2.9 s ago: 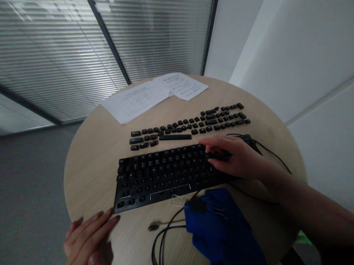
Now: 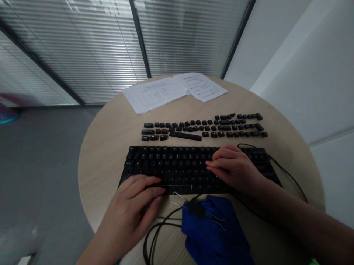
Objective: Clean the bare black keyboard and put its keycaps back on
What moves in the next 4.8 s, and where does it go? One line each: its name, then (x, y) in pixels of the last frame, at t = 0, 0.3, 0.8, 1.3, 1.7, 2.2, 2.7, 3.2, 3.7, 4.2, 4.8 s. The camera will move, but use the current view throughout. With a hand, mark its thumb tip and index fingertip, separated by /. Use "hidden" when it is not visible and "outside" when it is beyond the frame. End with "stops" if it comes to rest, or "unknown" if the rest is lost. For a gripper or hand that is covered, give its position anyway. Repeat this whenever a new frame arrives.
small black keycap: (217, 117) (217, 117) (217, 117) (217, 117) (214, 116) (218, 155) (214, 162) stops
right hand: (209, 165)/(210, 170) (214, 164)/(211, 167) (254, 140)/(246, 138) (223, 113)/(218, 113) (216, 116)/(212, 116) (222, 157)/(218, 159) (216, 165)/(215, 168) (215, 165)/(217, 169) (216, 165)/(219, 169) (216, 165)/(215, 165) (215, 165)/(214, 166)

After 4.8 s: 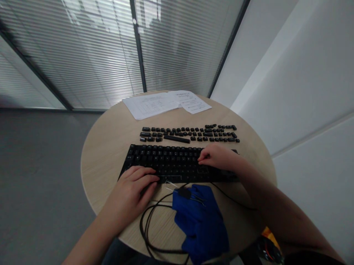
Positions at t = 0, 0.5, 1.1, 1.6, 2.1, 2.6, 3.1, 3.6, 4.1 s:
wide black keycap: (208, 126) (208, 126) (208, 126) (208, 121) (209, 155) (205, 157) stops
left hand: (155, 183)/(159, 181) (154, 184)/(159, 182) (153, 184)/(159, 181) (154, 184)/(159, 180) (154, 185)/(159, 179) (150, 187)/(158, 181) stops
right hand: (200, 162)/(200, 164) (212, 138)/(210, 139) (209, 125)/(208, 124) (207, 123)/(205, 122) (209, 158)/(207, 160) (205, 159)/(205, 161) (206, 160)/(205, 160) (205, 160)/(207, 162) (206, 160)/(204, 160)

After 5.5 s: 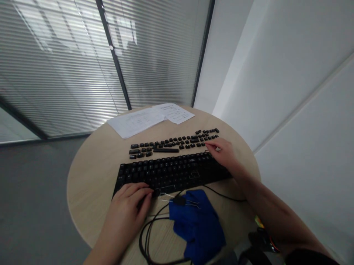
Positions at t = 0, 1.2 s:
right hand: (207, 145)/(204, 146) (199, 133)/(197, 133)

